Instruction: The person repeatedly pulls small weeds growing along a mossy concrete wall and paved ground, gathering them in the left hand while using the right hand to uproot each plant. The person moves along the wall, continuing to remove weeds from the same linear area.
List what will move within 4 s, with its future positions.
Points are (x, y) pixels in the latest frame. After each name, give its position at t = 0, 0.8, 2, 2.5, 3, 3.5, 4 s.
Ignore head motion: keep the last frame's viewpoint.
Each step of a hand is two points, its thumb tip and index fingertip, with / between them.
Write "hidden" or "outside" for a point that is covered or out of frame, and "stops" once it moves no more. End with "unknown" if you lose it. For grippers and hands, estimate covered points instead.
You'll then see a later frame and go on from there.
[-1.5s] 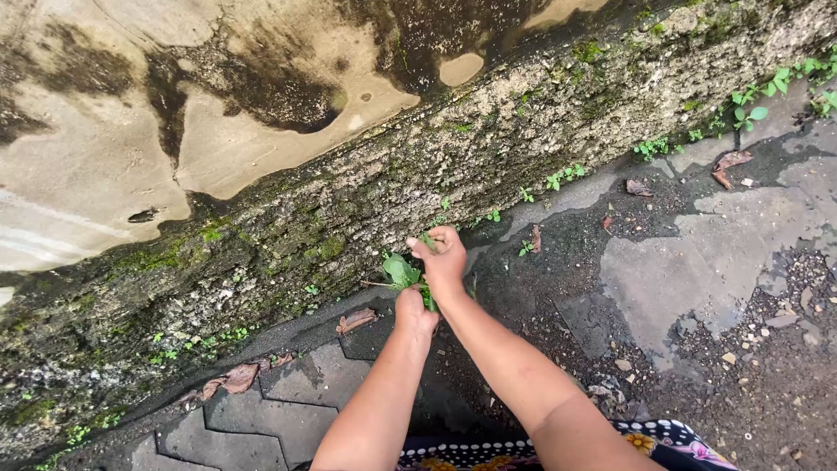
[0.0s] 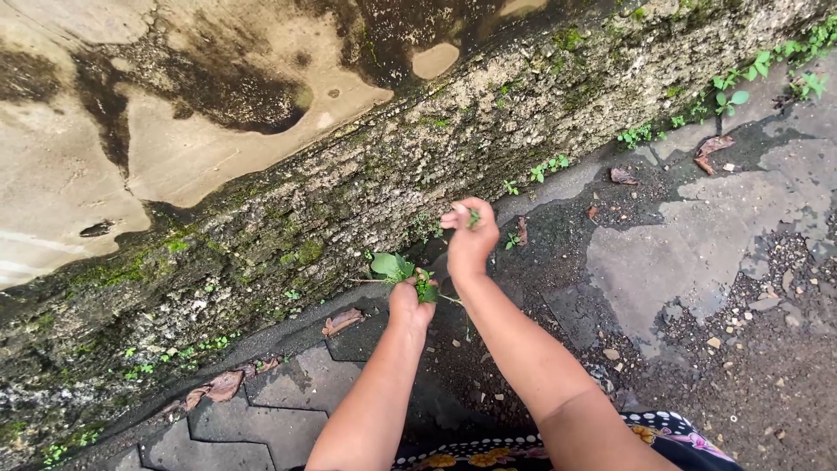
handful of small green weeds: (472, 217) (461, 233) (512, 202) (523, 210) (512, 212) (530, 207) (549, 198)
right hand: (461, 205)/(459, 200) (448, 232)/(450, 221) (495, 193)/(507, 185) (512, 198)/(518, 197) (499, 202)/(505, 200) (517, 195)/(527, 186) (542, 190)/(549, 186)

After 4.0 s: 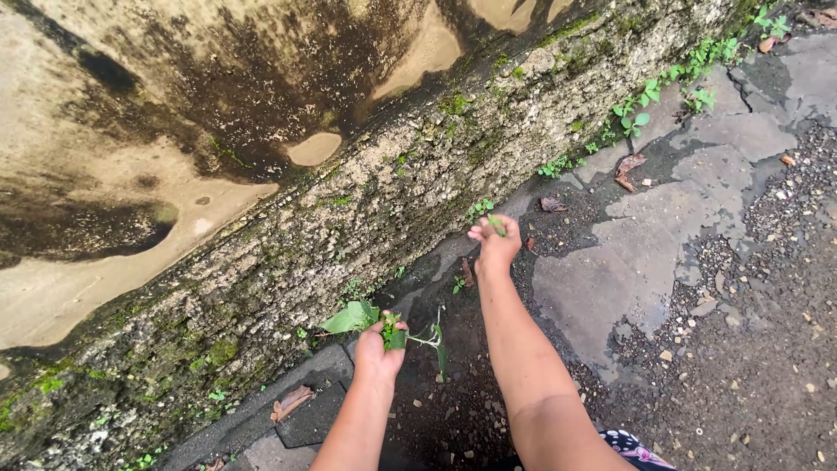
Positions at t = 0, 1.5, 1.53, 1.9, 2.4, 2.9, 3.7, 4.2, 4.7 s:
bunch of leafy weeds: (379, 324) (380, 319) (382, 318) (384, 318) (384, 327) (413, 282) (455, 252) (462, 246) (467, 247)
handful of small green weeds: (496, 226) (492, 233) (487, 237) (456, 267) (476, 246) (543, 134) (521, 206) (529, 207) (517, 201)
left hand: (385, 326)/(380, 318) (390, 320)/(385, 311) (390, 320)/(385, 311) (391, 320)/(387, 312) (389, 328)/(384, 317) (418, 288)/(427, 284) (464, 253)/(463, 243) (471, 246)/(467, 235) (474, 247)/(472, 237)
right hand: (487, 219)/(494, 214) (483, 226)/(482, 224) (478, 233)/(477, 231) (455, 281)/(452, 271) (467, 248)/(465, 246) (545, 155)/(559, 153) (507, 215)/(510, 204) (517, 204)/(523, 201) (505, 196)/(508, 196)

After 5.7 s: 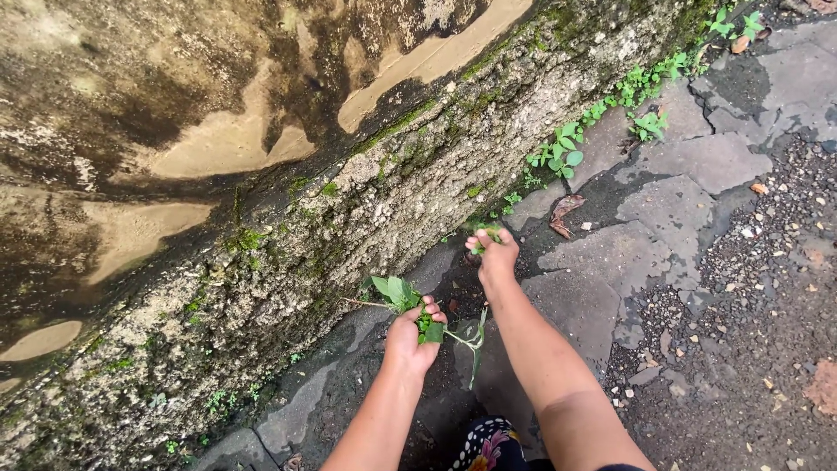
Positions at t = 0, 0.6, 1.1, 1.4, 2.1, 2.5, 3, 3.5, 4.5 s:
bunch of leafy weeds: (415, 310) (415, 311) (416, 311) (415, 312) (416, 310) (417, 311) (425, 306) (430, 307) (432, 307)
handful of small green weeds: (489, 235) (490, 240) (482, 242) (476, 240) (500, 241) (498, 232) (485, 239) (511, 213) (520, 214)
left hand: (425, 310)/(421, 298) (425, 311)/(421, 300) (425, 311)/(422, 300) (426, 310)/(421, 300) (428, 310)/(422, 298) (429, 309)/(424, 298) (437, 303)/(432, 293) (436, 303)/(439, 294) (437, 302)/(441, 292)
right hand: (484, 230)/(488, 224) (481, 236)/(484, 235) (471, 239)/(474, 236) (463, 236)/(469, 233) (494, 238)/(496, 235) (485, 229)/(489, 227) (480, 240)/(484, 237) (510, 227)/(515, 215) (508, 210)/(513, 199)

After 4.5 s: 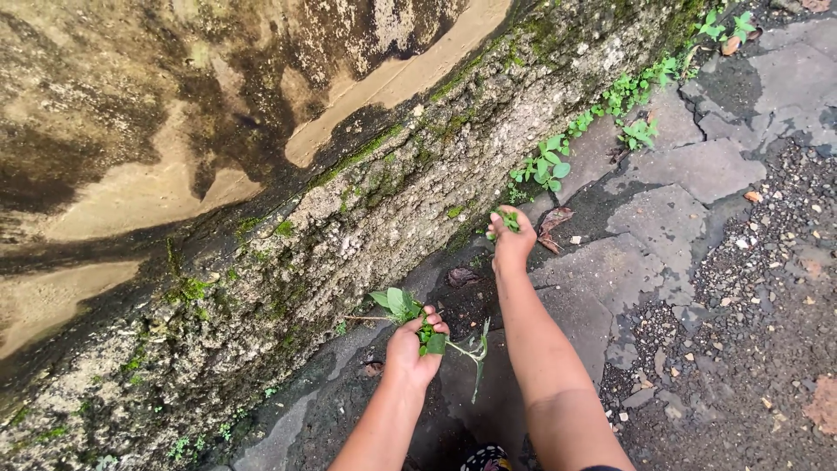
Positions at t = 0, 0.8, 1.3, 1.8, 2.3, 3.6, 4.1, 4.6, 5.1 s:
handful of small green weeds: (509, 221) (518, 228) (515, 235) (528, 227) (543, 214) (529, 189) (556, 202) (551, 186) (559, 180)
right hand: (496, 217)/(501, 205) (507, 223)/(510, 215) (510, 233)/(507, 224) (517, 226)/(522, 213) (533, 205)/(539, 200) (511, 181)/(517, 173) (543, 196)/(548, 183) (547, 192)/(554, 182) (549, 173)/(555, 165)

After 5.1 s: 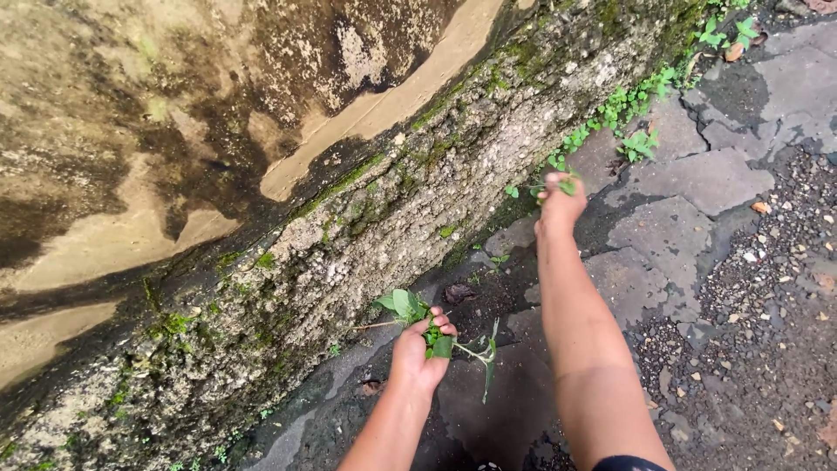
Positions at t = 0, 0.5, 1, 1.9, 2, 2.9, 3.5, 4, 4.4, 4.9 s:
bunch of leafy weeds: (425, 324) (427, 326) (429, 325) (431, 323) (431, 321) (452, 298) (423, 270) (469, 238) (491, 244) (494, 241)
handful of small green weeds: (562, 186) (568, 175) (560, 194) (544, 192) (548, 191) (525, 227) (453, 247) hidden hidden hidden
left hand: (428, 319)/(433, 309) (431, 320)/(434, 310) (434, 317)/(437, 307) (437, 317)/(438, 308) (437, 316)/(439, 306) (461, 297)/(465, 287) (412, 239)/(449, 246) (496, 227)/(510, 230) (503, 242)/(504, 240) (501, 239)/(500, 237)
right hand: (551, 178)/(558, 170) (553, 180)/(565, 166) (554, 191)/(553, 181) (533, 204)/(545, 196) (536, 201)/(554, 192) (509, 237)/(516, 233) (458, 286)/(465, 257) (479, 270)/(475, 232) (538, 195)/(544, 181) (559, 180)/(562, 175)

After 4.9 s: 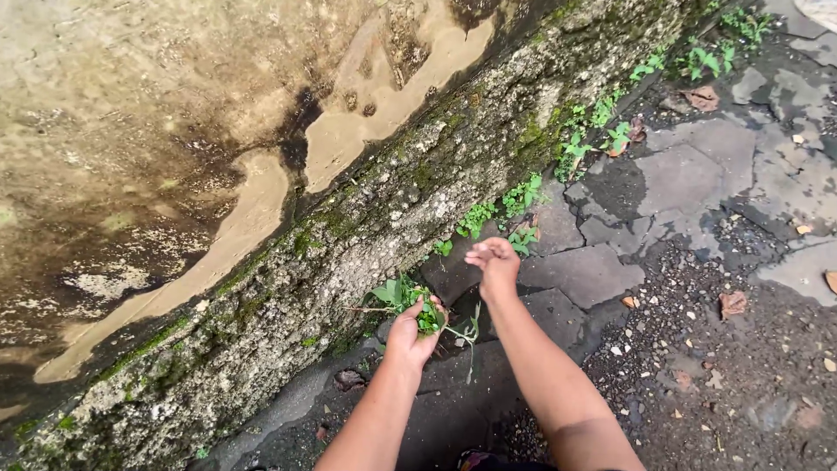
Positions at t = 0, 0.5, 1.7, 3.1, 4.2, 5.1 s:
small-leaved weed clump: (475, 220) (475, 220) (475, 220) (475, 224) (480, 219) (503, 225)
right hand: (482, 244)/(484, 239) (474, 242)/(476, 232) (471, 244)/(471, 243) (470, 229)/(476, 221) (471, 215)/(476, 212) (494, 216)/(495, 211)

